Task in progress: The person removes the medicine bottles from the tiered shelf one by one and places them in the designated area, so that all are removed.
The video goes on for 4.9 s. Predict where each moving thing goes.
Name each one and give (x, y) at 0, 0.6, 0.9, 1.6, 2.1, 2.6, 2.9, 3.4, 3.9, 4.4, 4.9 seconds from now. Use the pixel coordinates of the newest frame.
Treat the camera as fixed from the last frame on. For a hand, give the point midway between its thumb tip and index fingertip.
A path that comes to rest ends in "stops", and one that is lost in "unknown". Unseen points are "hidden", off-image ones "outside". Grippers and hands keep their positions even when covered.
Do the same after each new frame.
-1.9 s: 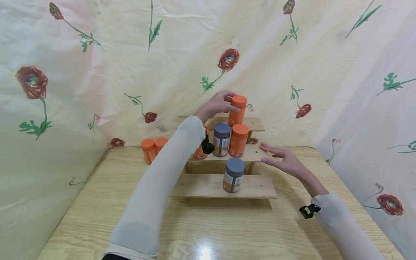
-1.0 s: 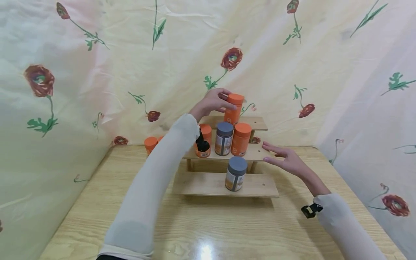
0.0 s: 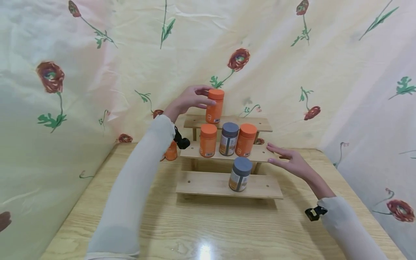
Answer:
orange medicine bottle: (214, 106) (198, 108) (192, 110) (173, 119) (157, 127) (145, 134) (140, 137) (140, 141) (141, 144) (143, 146) (144, 147)
left hand: (222, 96) (205, 98) (199, 100) (178, 110) (162, 119) (149, 125) (144, 129) (142, 135) (144, 138) (147, 139) (147, 141)

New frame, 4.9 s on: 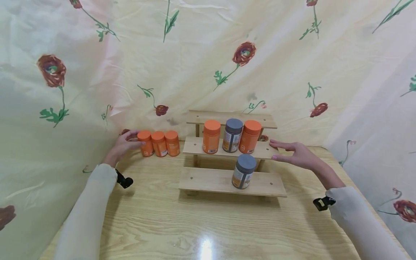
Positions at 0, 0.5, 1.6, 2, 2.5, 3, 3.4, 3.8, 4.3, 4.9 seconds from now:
left hand: (150, 137) (150, 137) (146, 132) (147, 121) (166, 118) (186, 124) (200, 130) (207, 131) (213, 131) (216, 133)

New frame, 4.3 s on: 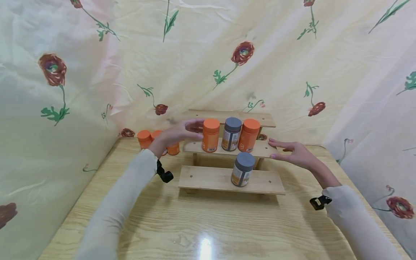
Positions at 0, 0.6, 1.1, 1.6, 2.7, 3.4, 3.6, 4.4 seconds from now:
orange medicine bottle: (211, 136) (211, 135) (210, 135) (210, 136) (189, 134) (171, 137) (169, 139) (169, 149)
left hand: (213, 130) (216, 132) (216, 132) (215, 133) (195, 129) (178, 133) (174, 136) (174, 147)

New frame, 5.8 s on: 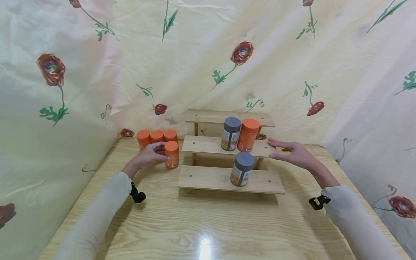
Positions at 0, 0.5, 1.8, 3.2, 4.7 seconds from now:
left hand: (177, 153) (177, 153) (170, 153) (209, 130) (235, 132)

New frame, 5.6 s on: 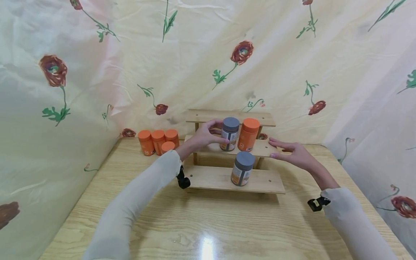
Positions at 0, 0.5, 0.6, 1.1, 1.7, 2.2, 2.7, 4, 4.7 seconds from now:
gray medicine bottle: (229, 134) (221, 134) (218, 134) (206, 133) (183, 132) (162, 132) (151, 136) (154, 150) (155, 153)
left hand: (234, 133) (226, 132) (224, 132) (211, 132) (188, 130) (168, 130) (156, 134) (159, 148) (160, 150)

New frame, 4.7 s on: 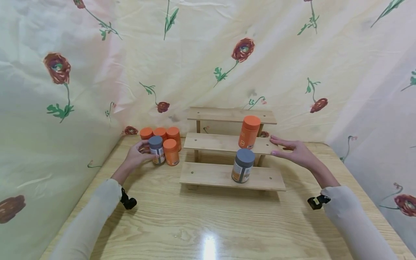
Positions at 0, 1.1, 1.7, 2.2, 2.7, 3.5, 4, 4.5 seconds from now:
left hand: (162, 148) (161, 149) (161, 149) (160, 148) (157, 141) (180, 123) (215, 125) (241, 127)

